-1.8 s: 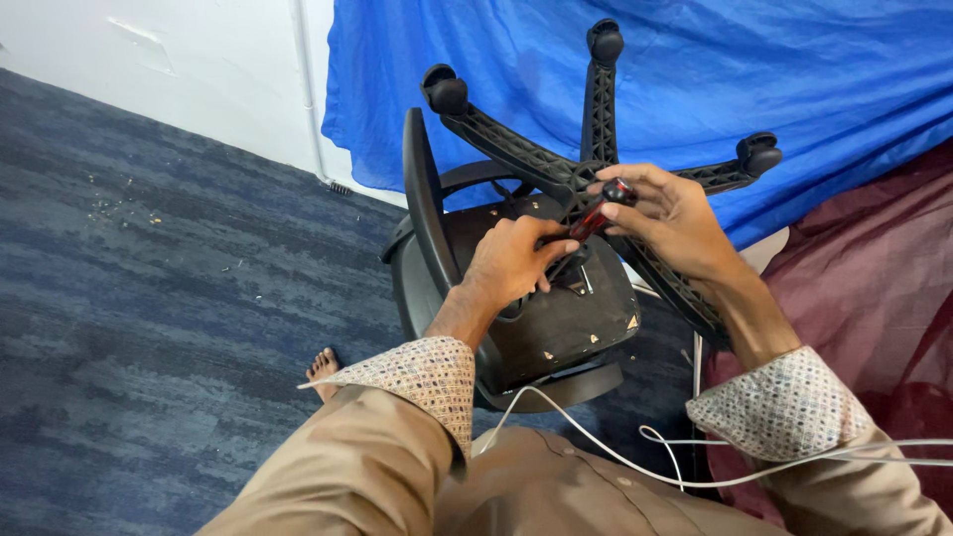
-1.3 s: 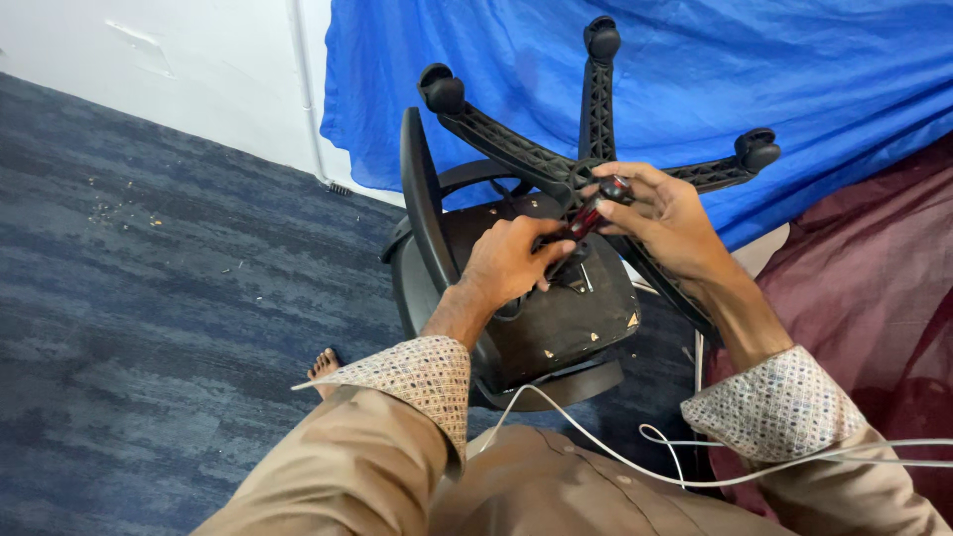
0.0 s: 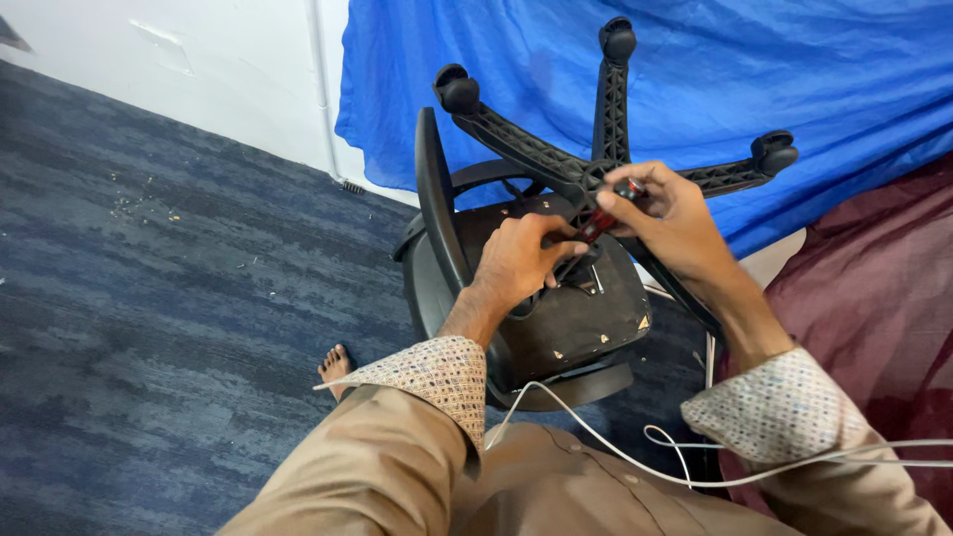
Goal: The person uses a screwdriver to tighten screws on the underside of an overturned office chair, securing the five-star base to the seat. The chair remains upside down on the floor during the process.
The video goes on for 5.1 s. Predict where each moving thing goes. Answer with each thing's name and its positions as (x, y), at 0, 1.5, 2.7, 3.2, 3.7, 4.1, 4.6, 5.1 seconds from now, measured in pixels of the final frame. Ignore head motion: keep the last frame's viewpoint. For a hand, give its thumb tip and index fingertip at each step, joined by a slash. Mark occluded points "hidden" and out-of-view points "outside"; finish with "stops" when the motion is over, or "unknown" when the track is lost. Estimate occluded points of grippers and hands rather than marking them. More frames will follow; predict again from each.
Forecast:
left hand: (584, 252)/(574, 244) (577, 244)/(563, 231) (588, 251)/(569, 227) (589, 252)/(566, 218) (589, 246)/(564, 221) (577, 244)/(569, 228) stops

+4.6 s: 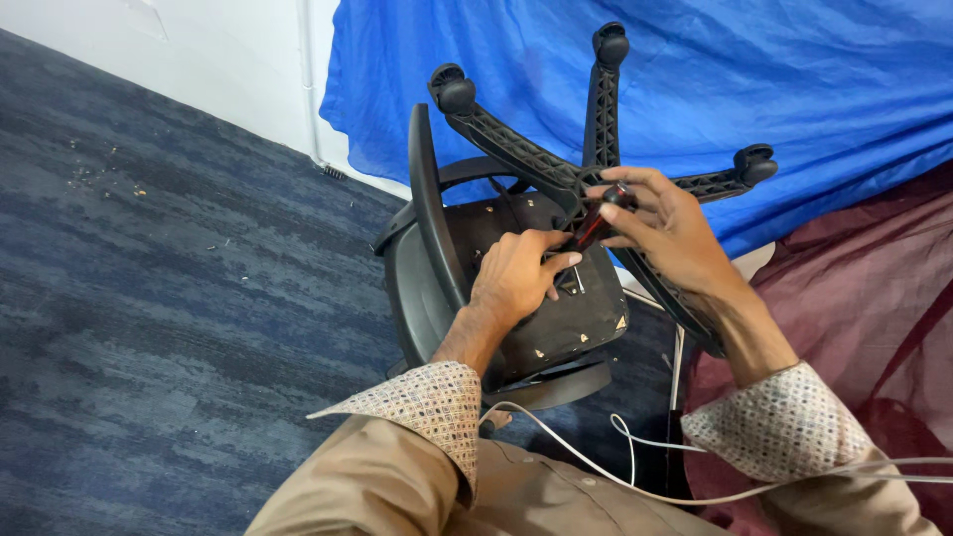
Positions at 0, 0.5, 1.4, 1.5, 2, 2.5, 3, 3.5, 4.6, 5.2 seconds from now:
black five-star chair base with casters: (590, 183) (590, 183) (590, 183) (590, 183) (590, 183) (590, 183) (590, 183) (590, 183) (606, 189) (616, 198)
left hand: (580, 256)/(569, 242) (579, 252)/(573, 237) (588, 263)/(570, 238) (582, 262)/(570, 245) (576, 257)/(574, 244) (580, 257)/(574, 239) (577, 257)/(572, 241) (580, 258)/(572, 246) (546, 303)/(528, 272) (496, 249)/(497, 229)
right hand: (609, 212)/(608, 179) (614, 219)/(610, 183) (596, 216)/(604, 192) (611, 220)/(608, 186) (618, 219)/(615, 180) (613, 214)/(606, 182) (612, 217)/(607, 189) (600, 205)/(595, 186) (606, 219)/(621, 197) (619, 190)/(640, 166)

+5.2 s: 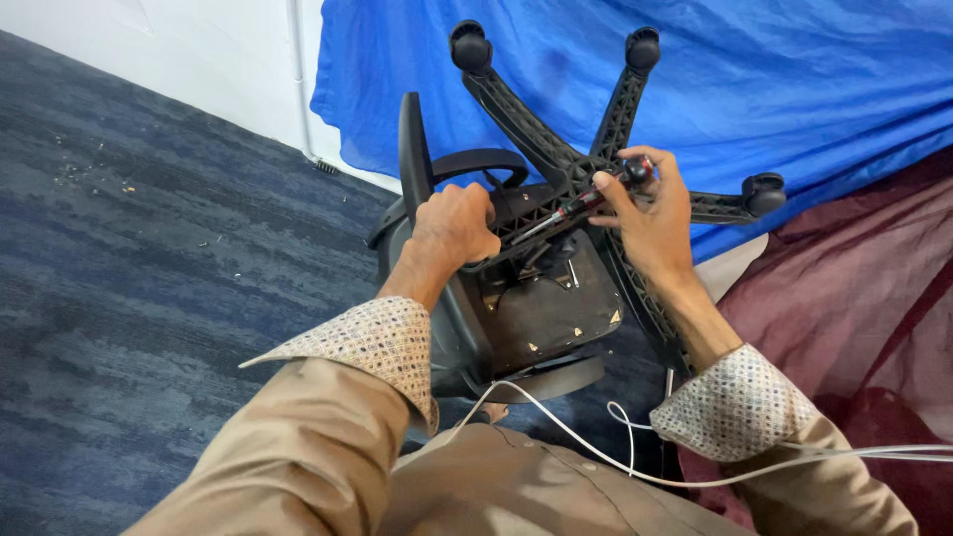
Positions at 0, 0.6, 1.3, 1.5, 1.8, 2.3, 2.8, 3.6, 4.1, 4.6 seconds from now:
red and black screwdriver: (579, 204) (562, 200) (554, 195) (562, 206) (553, 192) (570, 206) (563, 207) (565, 206) (566, 201) (574, 215)
black five-star chair base with casters: (594, 179) (585, 200) stops
left hand: (483, 238)/(484, 219) (550, 228)/(539, 202) (547, 231)/(546, 210) (537, 249)/(524, 218) (532, 233)/(528, 210) (562, 233)/(549, 213) (553, 239)/(548, 205) (564, 232)/(556, 205) (564, 229)/(549, 206) (561, 233)/(549, 212)
right hand: (601, 177)/(622, 153) (581, 183)/(582, 150) (578, 192)/(576, 157) (572, 181)/(603, 171) (583, 184)/(581, 145) (577, 181)/(580, 147) (563, 180)/(569, 174) (580, 196)/(583, 178) (577, 209)/(577, 179) (586, 203)/(583, 174)

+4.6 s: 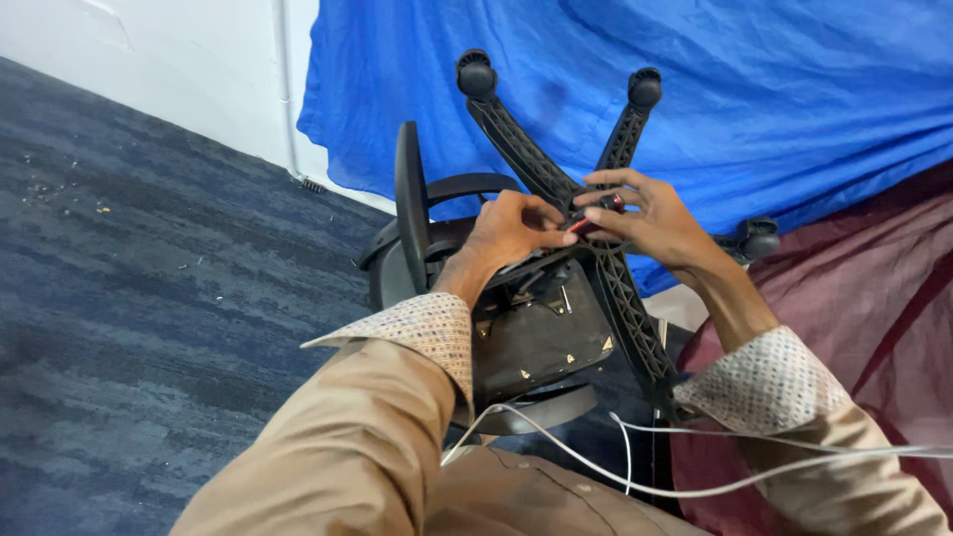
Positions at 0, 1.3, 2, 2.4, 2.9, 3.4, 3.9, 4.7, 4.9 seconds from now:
red and black screwdriver: (581, 225) (571, 194) (564, 198) (564, 188) (567, 190) (569, 189) (568, 188) (562, 197) (569, 190)
left hand: (569, 242)/(556, 223) (577, 213)/(562, 199) (572, 215)/(555, 200) (566, 201)/(560, 193) (562, 202)/(556, 200) (565, 201)/(554, 197) (563, 202)/(553, 199) (572, 218)/(551, 199) (569, 209)/(553, 200)
right hand: (594, 213)/(589, 186) (590, 193)/(584, 169) (572, 180)/(582, 173) (576, 187)/(571, 159) (576, 182)/(572, 164) (574, 166)/(576, 152) (579, 170)/(579, 153) (565, 166)/(587, 174) (574, 167)/(574, 149)

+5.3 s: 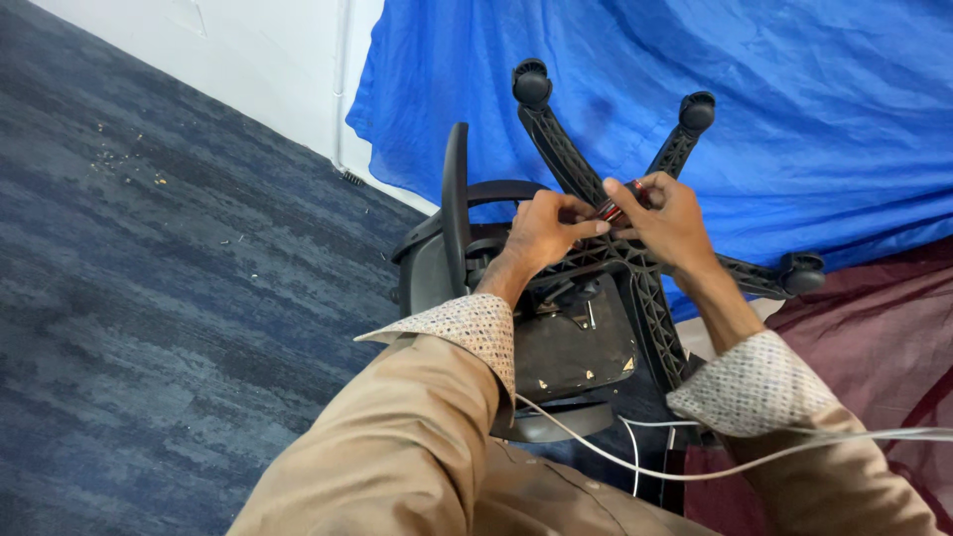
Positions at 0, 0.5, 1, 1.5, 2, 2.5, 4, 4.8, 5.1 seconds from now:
right hand: (609, 183)/(622, 193) (605, 187)/(614, 195) (604, 187)/(623, 199) (608, 185)/(626, 198) (603, 188)/(618, 202) (601, 187)/(612, 200) (598, 188)/(613, 202) (615, 192)/(611, 173) (603, 184)/(618, 189)

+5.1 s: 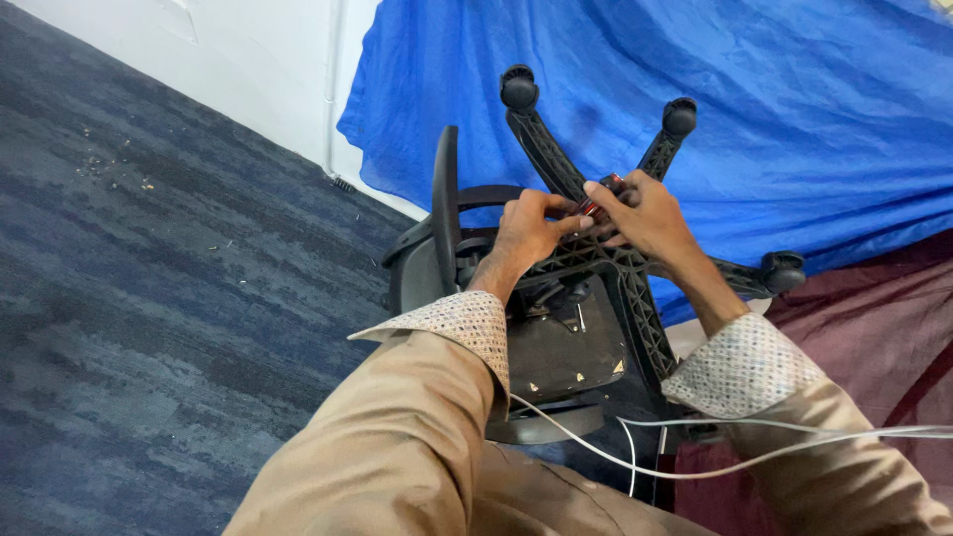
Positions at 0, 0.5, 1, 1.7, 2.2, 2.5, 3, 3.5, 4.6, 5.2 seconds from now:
red and black screwdriver: (588, 208) (592, 213) (588, 207) (588, 203) (597, 210) (580, 211) (587, 211) (632, 203) (605, 230) (608, 228)
left hand: (587, 224)/(571, 211) (592, 231)/(575, 217) (592, 226)/(574, 212) (585, 212)/(572, 208) (588, 216)/(573, 212) (595, 229)/(572, 207) (597, 229)/(578, 210) (554, 218)/(546, 209) (594, 244)/(587, 222) (603, 246)/(588, 226)
right hand: (595, 189)/(610, 194) (594, 186)/(615, 200) (596, 184)/(623, 187) (585, 186)/(588, 171) (593, 185)/(604, 190) (587, 190)/(600, 183) (592, 192)/(602, 182) (676, 161)/(685, 170) (622, 215)/(615, 192) (620, 222)/(617, 203)

